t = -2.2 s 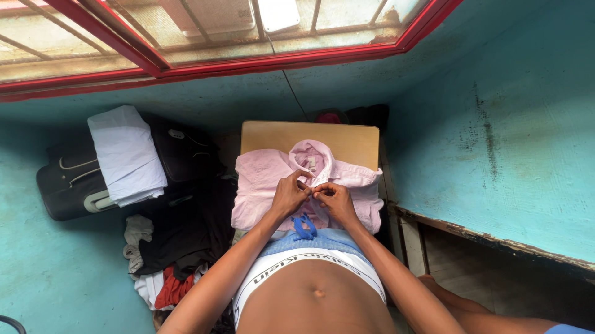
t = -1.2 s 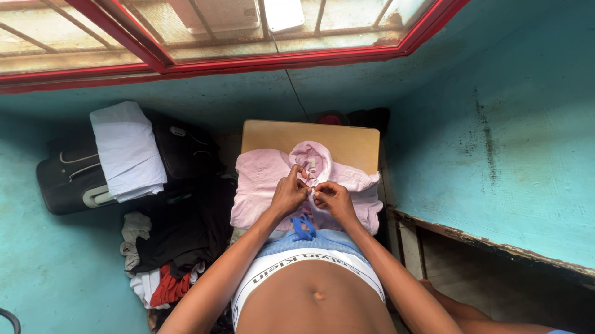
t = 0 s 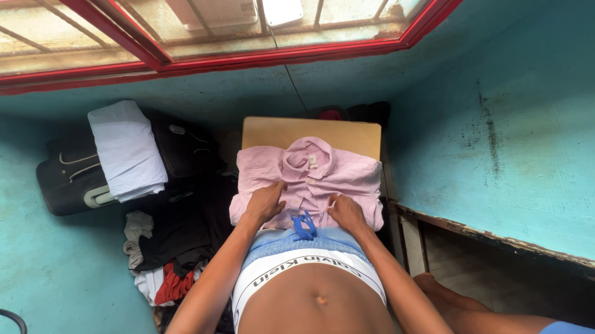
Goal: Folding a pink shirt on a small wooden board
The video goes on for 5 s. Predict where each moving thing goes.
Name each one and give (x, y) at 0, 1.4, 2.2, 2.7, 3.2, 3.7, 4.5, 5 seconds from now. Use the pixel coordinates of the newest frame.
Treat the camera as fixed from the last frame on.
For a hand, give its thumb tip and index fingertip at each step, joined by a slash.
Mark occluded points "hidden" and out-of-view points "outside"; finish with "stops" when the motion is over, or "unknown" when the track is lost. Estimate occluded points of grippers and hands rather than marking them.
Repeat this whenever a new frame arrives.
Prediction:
pink button-up shirt: (309, 192) (307, 190) (306, 190) (307, 177) (308, 176) (302, 172) (301, 173) (309, 176)
left hand: (283, 202)/(284, 187) (298, 199)/(294, 199) (288, 178)/(288, 176) (300, 135)/(302, 134) (295, 128)/(302, 123) (243, 151)/(234, 133) (232, 155)/(220, 145) (307, 127)/(293, 107)
right hand: (327, 210)/(331, 204) (324, 201)/(329, 200) (320, 187)/(319, 171) (327, 132)/(327, 134) (329, 132)/(326, 122) (345, 198)/(343, 192) (363, 145)/(360, 134) (320, 131)/(322, 122)

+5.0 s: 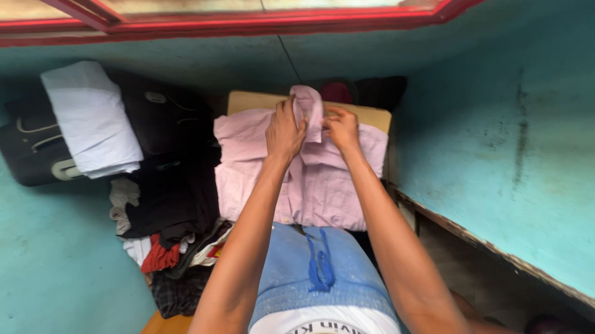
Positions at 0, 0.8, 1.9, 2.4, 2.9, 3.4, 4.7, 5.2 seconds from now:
left hand: (306, 119)/(291, 93) (289, 141)/(286, 136) (295, 146)/(293, 142) (290, 160)/(291, 141) (281, 144)/(284, 137) (302, 148)/(304, 142) stops
right hand: (322, 120)/(325, 108) (329, 144)/(332, 137) (320, 148)/(315, 141) (319, 149)/(316, 139) (334, 154)/(333, 152) (327, 158)/(324, 155) (340, 152)/(341, 143) (329, 152)/(332, 153)

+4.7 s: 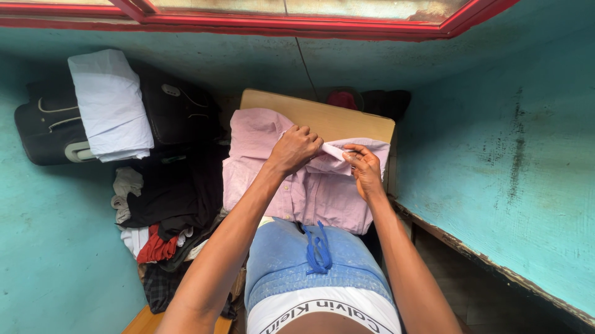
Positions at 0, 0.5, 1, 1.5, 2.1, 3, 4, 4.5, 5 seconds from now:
pink button-up shirt: (309, 180) (309, 180) (306, 180) (306, 178) (309, 168) (317, 157) (313, 163) stops
left hand: (314, 148)/(313, 144) (313, 150)/(315, 145) (287, 143)/(287, 137) (293, 134)/(293, 135) (259, 123)/(253, 98) (249, 96)/(238, 86) (245, 193)/(236, 194) (264, 190)/(257, 180) (297, 201)/(291, 199)
right hand: (345, 155)/(346, 147) (334, 154)/(338, 154) (339, 151)/(344, 151) (345, 148)/(346, 144) (372, 145)/(374, 128) (398, 129)/(410, 117) (377, 204)/(382, 204) (360, 198)/(364, 200) (332, 192)/(336, 194)

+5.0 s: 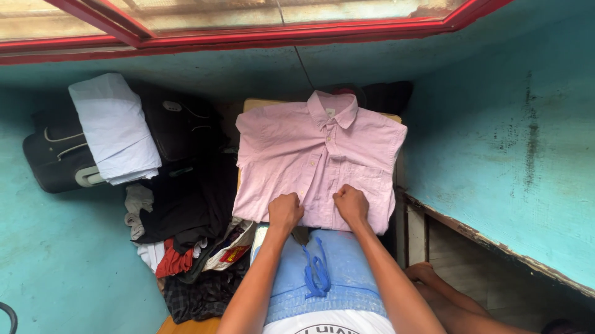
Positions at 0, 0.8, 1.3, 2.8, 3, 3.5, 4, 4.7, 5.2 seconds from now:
pink button-up shirt: (318, 167) (316, 164) (315, 163) (332, 180) (332, 183) (329, 187) (330, 188) (327, 190) (325, 188)
left hand: (302, 206)/(295, 205) (309, 179)/(307, 166) (304, 176)/(307, 169) (332, 189)/(333, 186) (330, 192)/(326, 177) (324, 201)/(325, 181) (325, 202)/(329, 183) (320, 200)/(318, 186) (326, 199)/(310, 200)
right hand: (336, 194)/(340, 196) (335, 201)/(342, 199) (321, 175)/(334, 168) (339, 188)/(337, 186) (339, 188)/(337, 183) (334, 200)/(331, 194) (330, 201)/(330, 199) (328, 203)/(328, 202) (328, 209)/(331, 205)

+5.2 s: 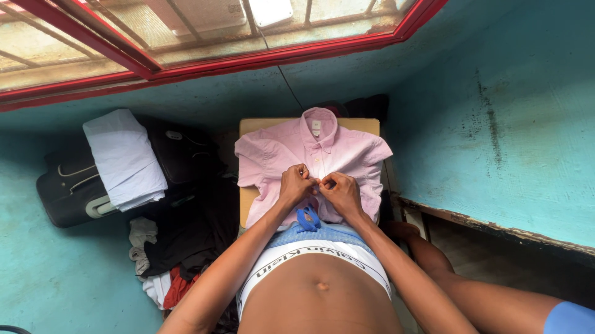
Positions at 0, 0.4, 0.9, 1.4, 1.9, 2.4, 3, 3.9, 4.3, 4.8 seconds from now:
pink button-up shirt: (316, 169) (317, 169) (319, 169) (315, 168) (318, 169) (317, 170) (315, 170) (303, 156) (304, 152) (308, 151)
left hand: (318, 180)/(304, 181) (315, 179)/(304, 178) (319, 179)/(307, 178) (314, 177)/(303, 177) (316, 180)/(311, 174) (316, 183)/(312, 174) (303, 183)/(302, 175) (248, 116)/(243, 110) (244, 106)/(235, 101) (286, 127)/(282, 118)
right hand: (321, 186)/(324, 183) (321, 185)/(325, 185) (328, 181)/(324, 181) (317, 182)/(319, 180) (318, 182)/(320, 183) (318, 184)/(319, 185) (327, 187)/(326, 186) (353, 123)/(352, 117) (357, 110)/(357, 99) (341, 157)/(342, 150)

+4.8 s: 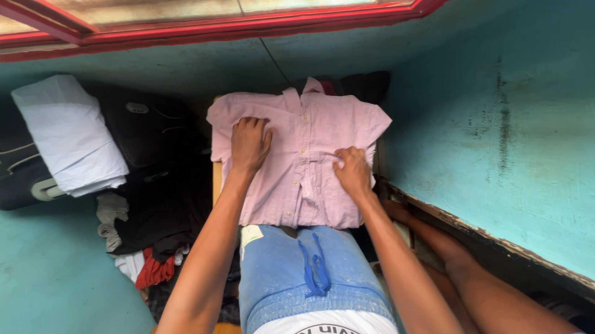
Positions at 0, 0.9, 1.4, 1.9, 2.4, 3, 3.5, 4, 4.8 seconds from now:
pink button-up shirt: (297, 158) (296, 154) (298, 157) (298, 163) (297, 166) stops
left hand: (273, 131)/(268, 119) (286, 82)/(288, 83) (251, 127)/(248, 118) (231, 196)/(221, 193) (227, 193)/(223, 200) (237, 228)/(227, 218) (237, 229)/(219, 205) (307, 212)/(296, 203) (315, 226)/(302, 226)
right hand: (335, 164)/(337, 154) (329, 202)/(328, 188) (337, 196)/(336, 183) (368, 189)/(371, 190) (365, 201)/(368, 201) (361, 218)/(362, 215) (359, 221)/(363, 219) (360, 215)/(362, 225) (357, 212)/(362, 217)

